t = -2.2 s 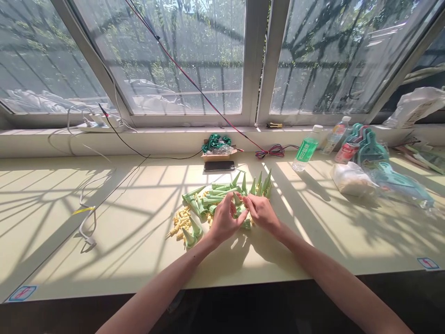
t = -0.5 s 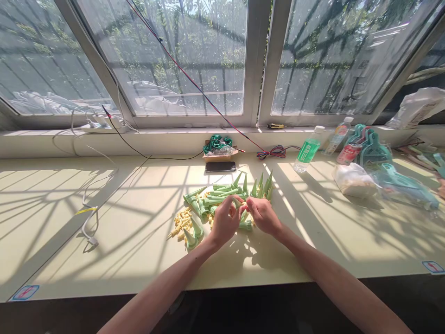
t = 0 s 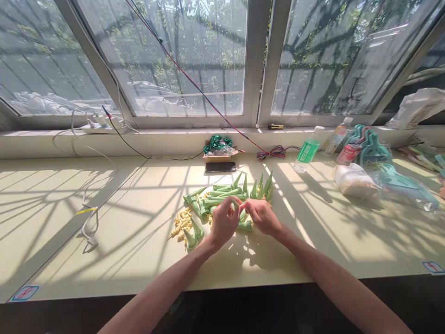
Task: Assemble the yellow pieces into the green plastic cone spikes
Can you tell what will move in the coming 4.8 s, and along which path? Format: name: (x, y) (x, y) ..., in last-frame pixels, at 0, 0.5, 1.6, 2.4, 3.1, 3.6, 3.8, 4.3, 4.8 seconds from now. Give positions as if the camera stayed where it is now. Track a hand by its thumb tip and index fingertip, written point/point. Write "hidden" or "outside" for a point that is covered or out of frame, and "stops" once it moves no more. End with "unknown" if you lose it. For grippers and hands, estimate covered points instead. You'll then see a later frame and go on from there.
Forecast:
right hand: (246, 202)/(245, 216) (244, 203)/(250, 215) (247, 200)/(253, 211) (245, 202)/(240, 199) (245, 203)/(243, 205) (246, 201)/(251, 212) stops

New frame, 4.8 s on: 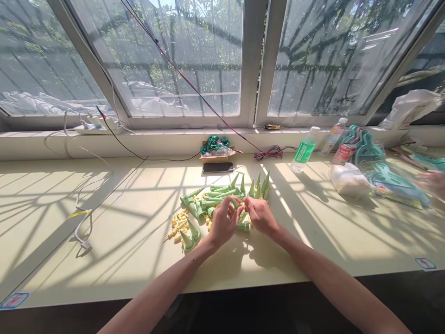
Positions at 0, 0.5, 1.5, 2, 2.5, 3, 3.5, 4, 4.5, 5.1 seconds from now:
right hand: (245, 199)/(249, 214) (243, 202)/(248, 215) (245, 201)/(254, 213) (242, 201)/(243, 201) (241, 205)/(237, 199) (243, 203)/(240, 204) (243, 201)/(244, 208) (245, 200)/(248, 211) stops

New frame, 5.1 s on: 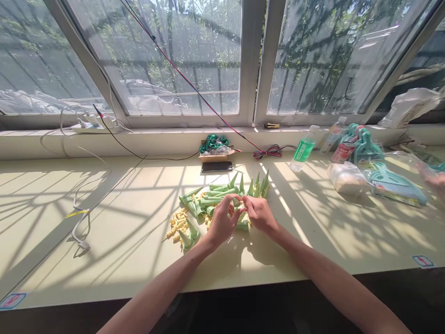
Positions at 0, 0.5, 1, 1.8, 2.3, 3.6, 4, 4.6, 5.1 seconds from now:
left hand: (242, 209)/(240, 202) (242, 208)/(239, 205) (239, 205)/(238, 207) (234, 201)/(235, 202) (240, 207)/(240, 204) (235, 205)/(236, 199) (235, 206)/(236, 201) (235, 207)/(238, 202) (240, 210)/(240, 200)
right hand: (245, 197)/(248, 212) (244, 198)/(249, 212) (244, 198)/(248, 215) (239, 203)/(244, 212) (243, 201)/(249, 213) (241, 203)/(236, 197) (240, 202)/(236, 202) (241, 202)/(241, 208) (243, 199)/(247, 210)

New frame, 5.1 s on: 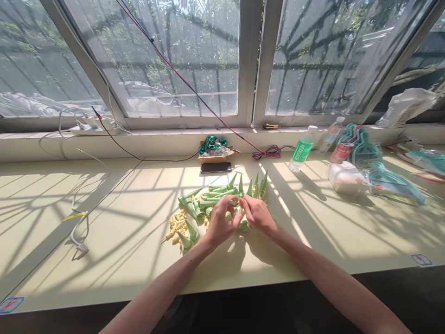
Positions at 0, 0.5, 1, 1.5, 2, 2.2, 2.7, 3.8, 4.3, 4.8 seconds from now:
left hand: (239, 211)/(239, 201) (241, 210)/(239, 201) (240, 208)/(239, 202) (238, 206)/(238, 205) (237, 205)/(236, 207) (236, 204)/(235, 205) (232, 202)/(235, 205) (234, 202)/(234, 202) (235, 203)/(236, 204) (240, 207)/(239, 203)
right hand: (242, 200)/(246, 211) (243, 199)/(247, 211) (243, 198)/(246, 211) (242, 199)/(247, 213) (240, 202)/(244, 215) (239, 202)/(245, 216) (238, 205)/(248, 215) (238, 205)/(236, 203) (239, 204)/(240, 212) (241, 202)/(244, 213)

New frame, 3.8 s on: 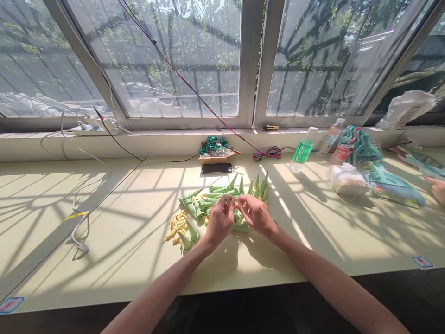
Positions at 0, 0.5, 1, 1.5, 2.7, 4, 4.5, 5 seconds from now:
left hand: (234, 203)/(235, 203) (235, 204)/(236, 205) (240, 208)/(240, 204) (242, 212)/(239, 201) (242, 210)/(238, 203) (237, 207)/(237, 207) (237, 206)/(236, 208) (232, 202)/(236, 204)
right hand: (239, 206)/(237, 204) (239, 205)/(241, 212) (241, 203)/(244, 214) stops

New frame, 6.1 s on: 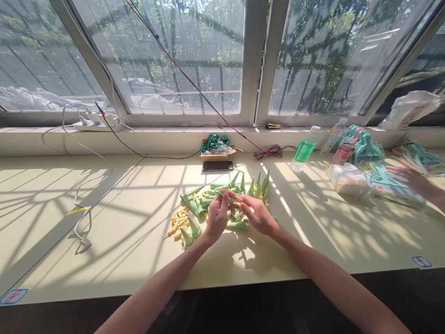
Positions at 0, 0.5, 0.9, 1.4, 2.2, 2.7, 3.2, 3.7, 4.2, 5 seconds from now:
left hand: (229, 193)/(235, 198) (239, 202)/(236, 197) (239, 202)/(237, 199) (240, 202)/(236, 198) (236, 198)/(237, 199) (237, 198)/(234, 200) (234, 195)/(235, 200) (237, 197)/(235, 199) (235, 195)/(236, 198) (232, 192)/(233, 198)
right hand: (241, 204)/(233, 203) (243, 203)/(234, 201) (243, 203)/(234, 202) (243, 203)/(234, 201) (241, 206)/(237, 204) (239, 208)/(237, 206) (239, 207)/(237, 206) (239, 207)/(237, 207) (241, 205)/(237, 208) (245, 197)/(241, 197)

